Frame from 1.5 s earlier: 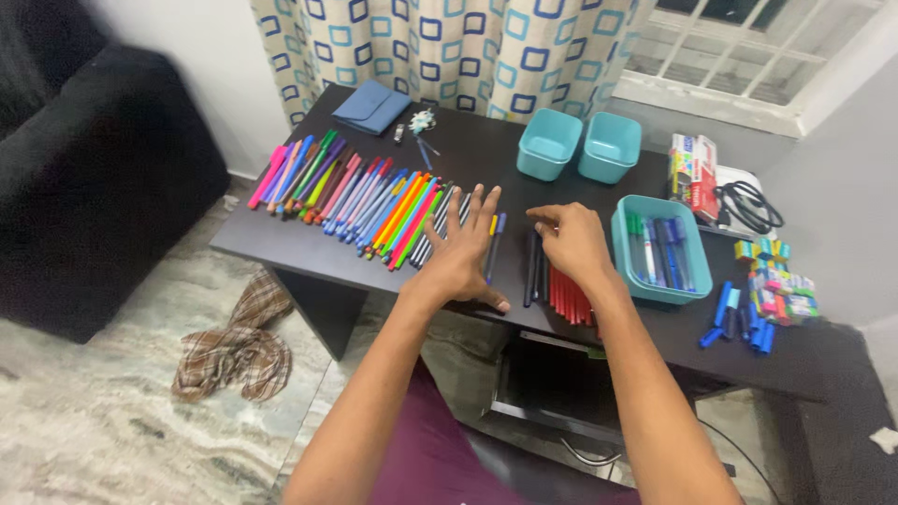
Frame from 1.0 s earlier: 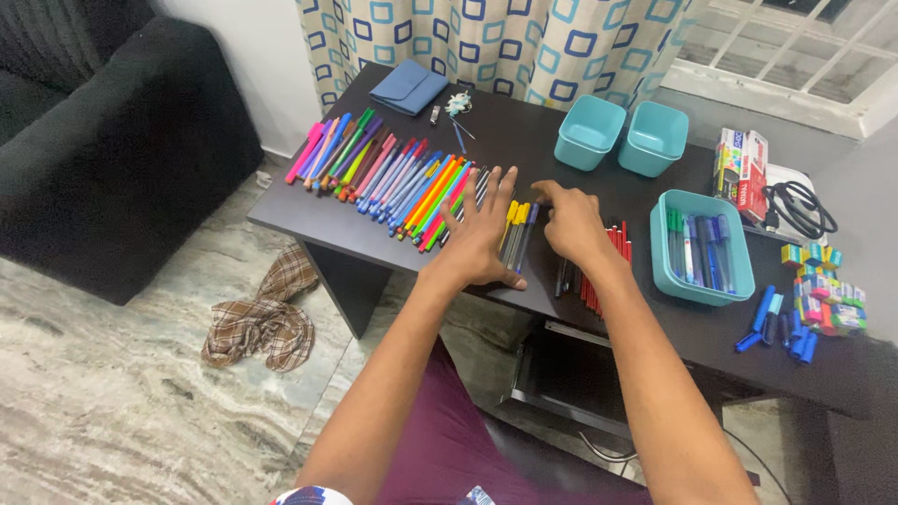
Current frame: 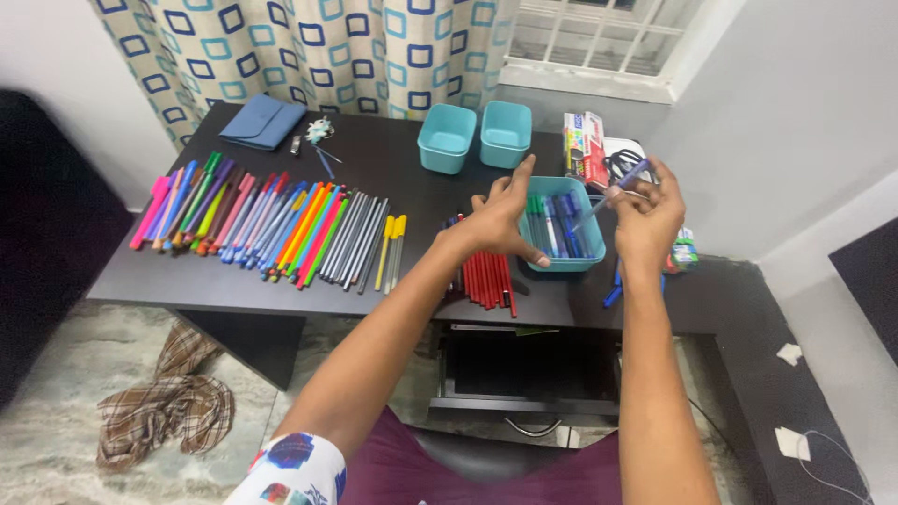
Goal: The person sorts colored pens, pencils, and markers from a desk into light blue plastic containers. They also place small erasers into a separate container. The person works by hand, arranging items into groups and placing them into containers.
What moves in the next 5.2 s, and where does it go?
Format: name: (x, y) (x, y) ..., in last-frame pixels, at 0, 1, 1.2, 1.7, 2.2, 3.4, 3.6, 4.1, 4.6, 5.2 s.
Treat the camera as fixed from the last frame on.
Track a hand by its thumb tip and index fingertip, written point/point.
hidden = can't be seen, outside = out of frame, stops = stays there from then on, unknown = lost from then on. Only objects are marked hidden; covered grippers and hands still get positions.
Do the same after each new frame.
yellow-capped pen: (397, 251) (397, 251) (397, 251) (397, 251) (397, 251) (508, 186) (572, 175) (546, 215) (538, 217) (538, 217)
left hand: (542, 272)/(527, 157) (539, 260)/(521, 157) (539, 262)/(522, 158) (469, 270)/(449, 172) (401, 306)/(364, 194) (488, 255)/(477, 192) (516, 221)/(499, 180) (529, 222)/(517, 187) (508, 220)/(505, 197) (397, 298)/(366, 190)
right hand: (613, 193)/(650, 159) (532, 217)/(535, 208) (535, 212)/(537, 206) (517, 183)/(518, 178) (419, 220)/(401, 200) (512, 168)/(530, 133) (578, 159)/(597, 134) (543, 203)/(554, 181) (543, 186)/(548, 178) (419, 215)/(404, 195)

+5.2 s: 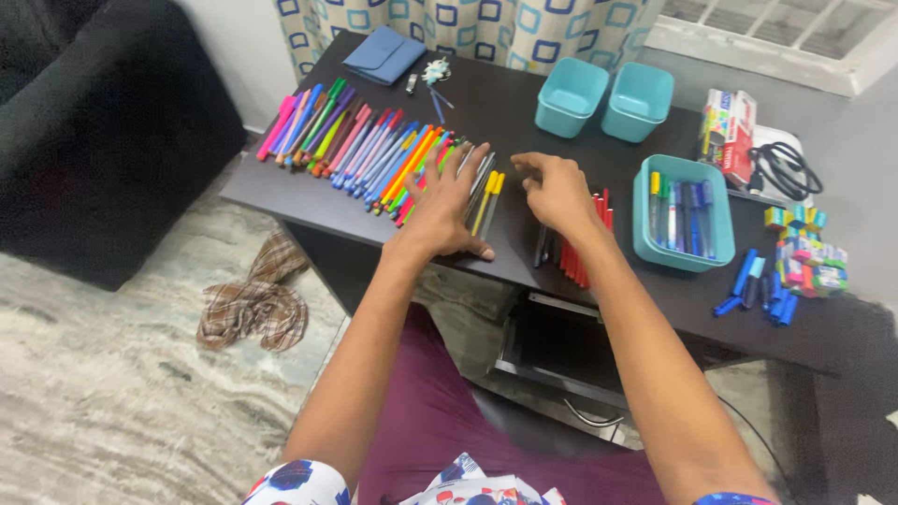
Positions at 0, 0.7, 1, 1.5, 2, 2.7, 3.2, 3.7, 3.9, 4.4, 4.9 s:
yellow-capped pen: (491, 206) (518, 185) (585, 158) (717, 214) (669, 221) stops
yellow-capped pen: (484, 202) (484, 202) (484, 202) (484, 202) (484, 202) (484, 202) (484, 202) (533, 175) (608, 152) (685, 218) (673, 224)
left hand: (488, 263)/(484, 144) (502, 244)/(499, 134) (555, 221)/(561, 142) (667, 236)/(665, 172) (605, 225)/(608, 186) (482, 265)/(484, 142) (489, 261)/(484, 147) (519, 233)/(517, 131) (578, 218)/(588, 137) (584, 210)/(583, 187) (545, 194)/(544, 175)
right hand: (528, 182)/(516, 158) (528, 164)/(528, 143) (602, 132)/(612, 110) (740, 179)/(758, 158) (682, 193)/(690, 184) (523, 186)/(511, 156) (518, 182)/(513, 145) (539, 156)/(548, 128) (618, 134)/(636, 98) (680, 209)/(702, 177) (688, 184)/(688, 170)

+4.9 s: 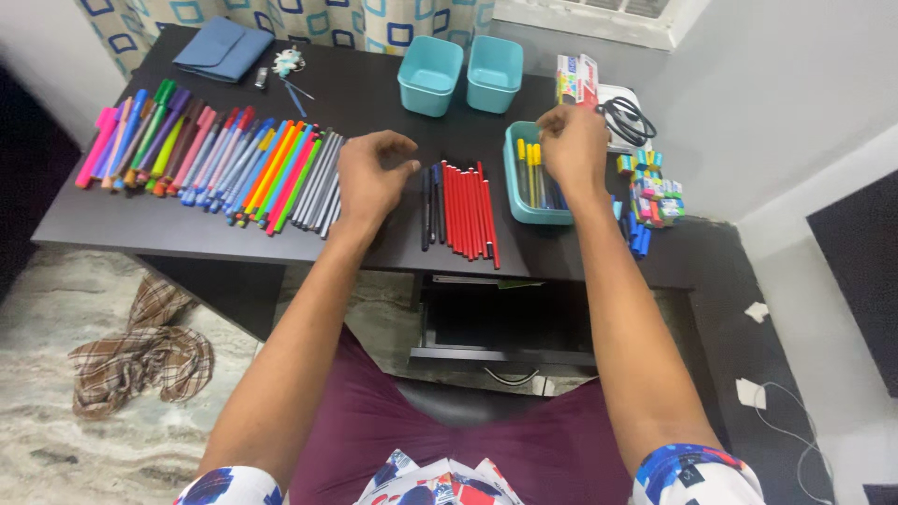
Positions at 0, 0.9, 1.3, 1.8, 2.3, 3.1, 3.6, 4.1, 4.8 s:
black pen: (425, 209) (425, 209) (444, 150) (601, 127) (581, 171) hidden hidden hidden hidden
black pen: (434, 203) (434, 203) (434, 203) (434, 203) (434, 203) (434, 203) (434, 203) (445, 166) (561, 172)
left hand: (416, 165)/(411, 145) (423, 253)/(400, 125) (434, 217)/(407, 98) (549, 163)/(544, 127) (540, 174)/(537, 133) (452, 195)/(431, 147) (439, 255)/(414, 137) (447, 215)/(385, 95) (447, 174)/(434, 166)
right hand: (546, 133)/(544, 121) (434, 168)/(415, 147) (447, 139)/(446, 111) (590, 118)/(612, 75) (566, 170)/(575, 131) (518, 160)/(514, 148) (449, 166)/(430, 137) (450, 138)/(447, 103) (556, 161)/(560, 124)

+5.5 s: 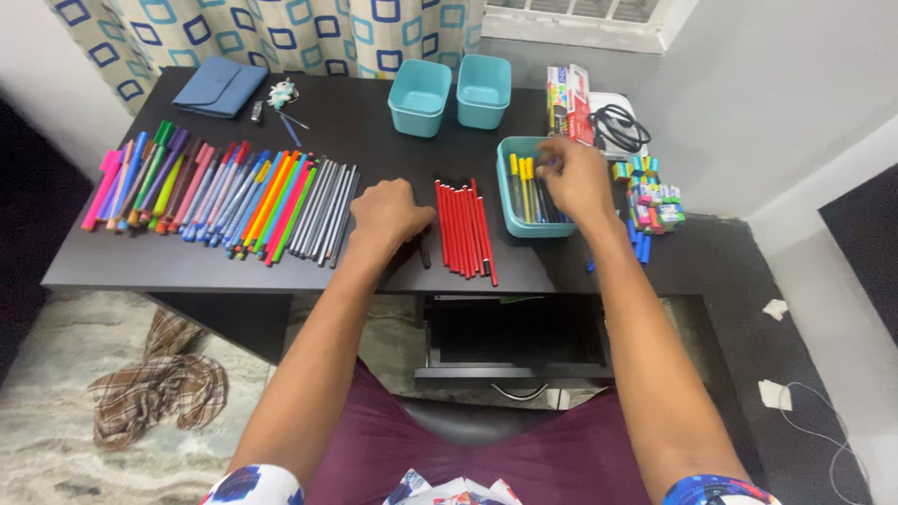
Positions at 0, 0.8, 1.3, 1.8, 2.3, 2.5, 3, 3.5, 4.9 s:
dark blue-capped pen: (422, 236) (489, 146) (578, 184) hidden hidden hidden hidden hidden hidden
purple-blue pen: (606, 155) (606, 155) (606, 155) (606, 155) (603, 145) (602, 142) (599, 132) (568, 155) (563, 178)
left hand: (425, 212)/(404, 208) (493, 143)/(484, 166) (551, 157)/(542, 132) (549, 139)/(553, 130) (556, 122)/(553, 115) (555, 121)/(551, 111) (549, 108)/(538, 120) (562, 127)/(561, 124) (460, 199)/(454, 197)
right hand: (541, 170)/(541, 145) (482, 179)/(490, 164) (579, 184)/(589, 187) (625, 160)/(624, 154) (603, 157)/(602, 157) (601, 160)/(602, 158) (602, 113)/(599, 113) (570, 163)/(575, 154) (569, 216)/(573, 208)

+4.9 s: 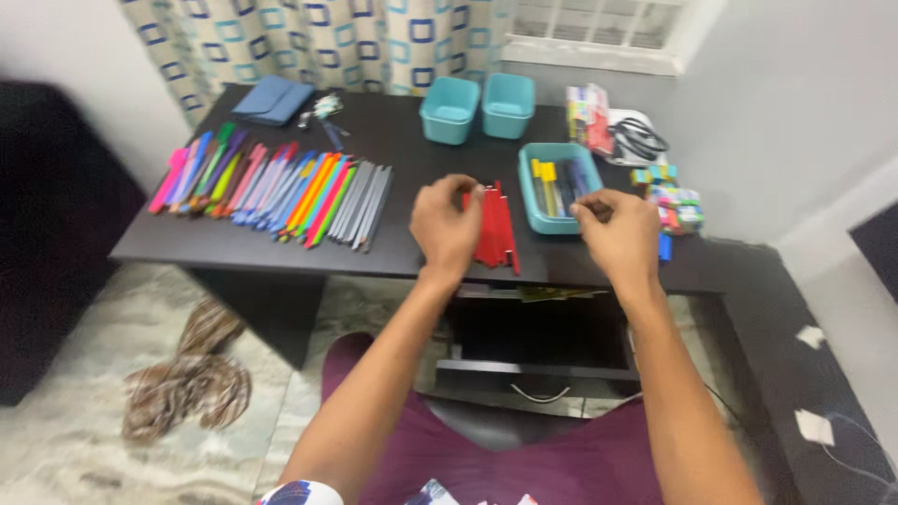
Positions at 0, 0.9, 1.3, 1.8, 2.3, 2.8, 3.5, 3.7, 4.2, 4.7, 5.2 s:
silver striped pencil: (377, 209) (377, 209) (377, 209) (377, 209) (382, 197) (382, 195) (387, 192) (389, 192) (393, 185) (394, 190) (450, 136)
left hand: (480, 190)/(474, 189) (374, 250)/(335, 170) (373, 248)/(342, 172) (376, 247)/(354, 175) (378, 241)/(359, 178) (375, 238)/(360, 177) (378, 234)/(360, 179) (379, 236)/(362, 181) (376, 225)/(359, 183) (376, 221)/(356, 177) (431, 185)/(408, 154)
right hand: (576, 208)/(580, 203) (409, 167)/(401, 142) (405, 164)/(401, 130) (408, 167)/(400, 129) (400, 160)/(400, 123) (414, 162)/(406, 131) (418, 163)/(409, 132) (418, 161)/(409, 133) (420, 159)/(413, 134) (421, 161)/(416, 135) (458, 113)/(473, 73)

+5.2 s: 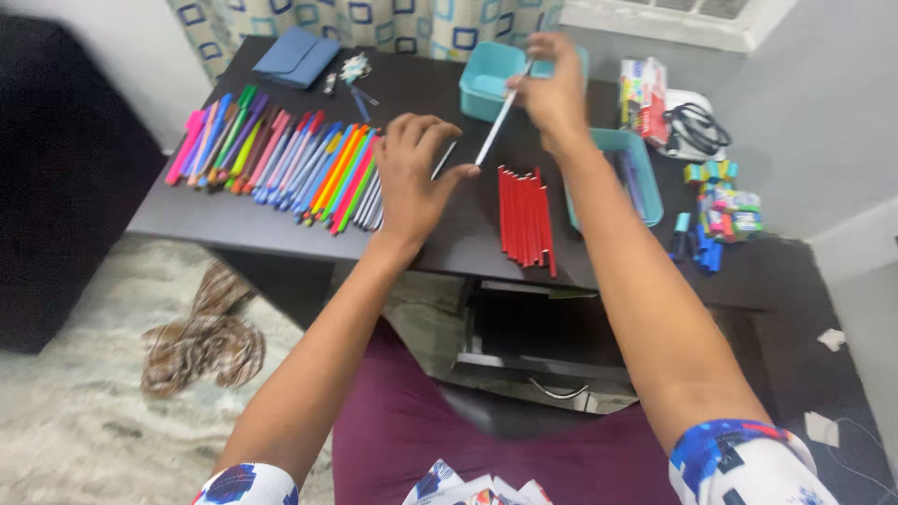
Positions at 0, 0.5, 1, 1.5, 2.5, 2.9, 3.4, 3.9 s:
silver striped pencil: (504, 114) (628, 174) (616, 179) (615, 169) (530, 126) (430, 187) (426, 190) (422, 193)
left hand: (478, 173)/(456, 135) (596, 213)/(587, 119) (591, 224)/(590, 129) (479, 168)/(461, 125) (440, 144)/(440, 135) (417, 139)/(416, 128) (461, 118)/(449, 110) (626, 232)/(634, 199)
right hand: (510, 83)/(534, 35) (632, 135)/(646, 110) (632, 152)/(632, 143) (616, 148)/(630, 145) (531, 111)/(532, 119) (431, 171)/(443, 177) (477, 148)/(478, 146) (686, 205)/(685, 191)

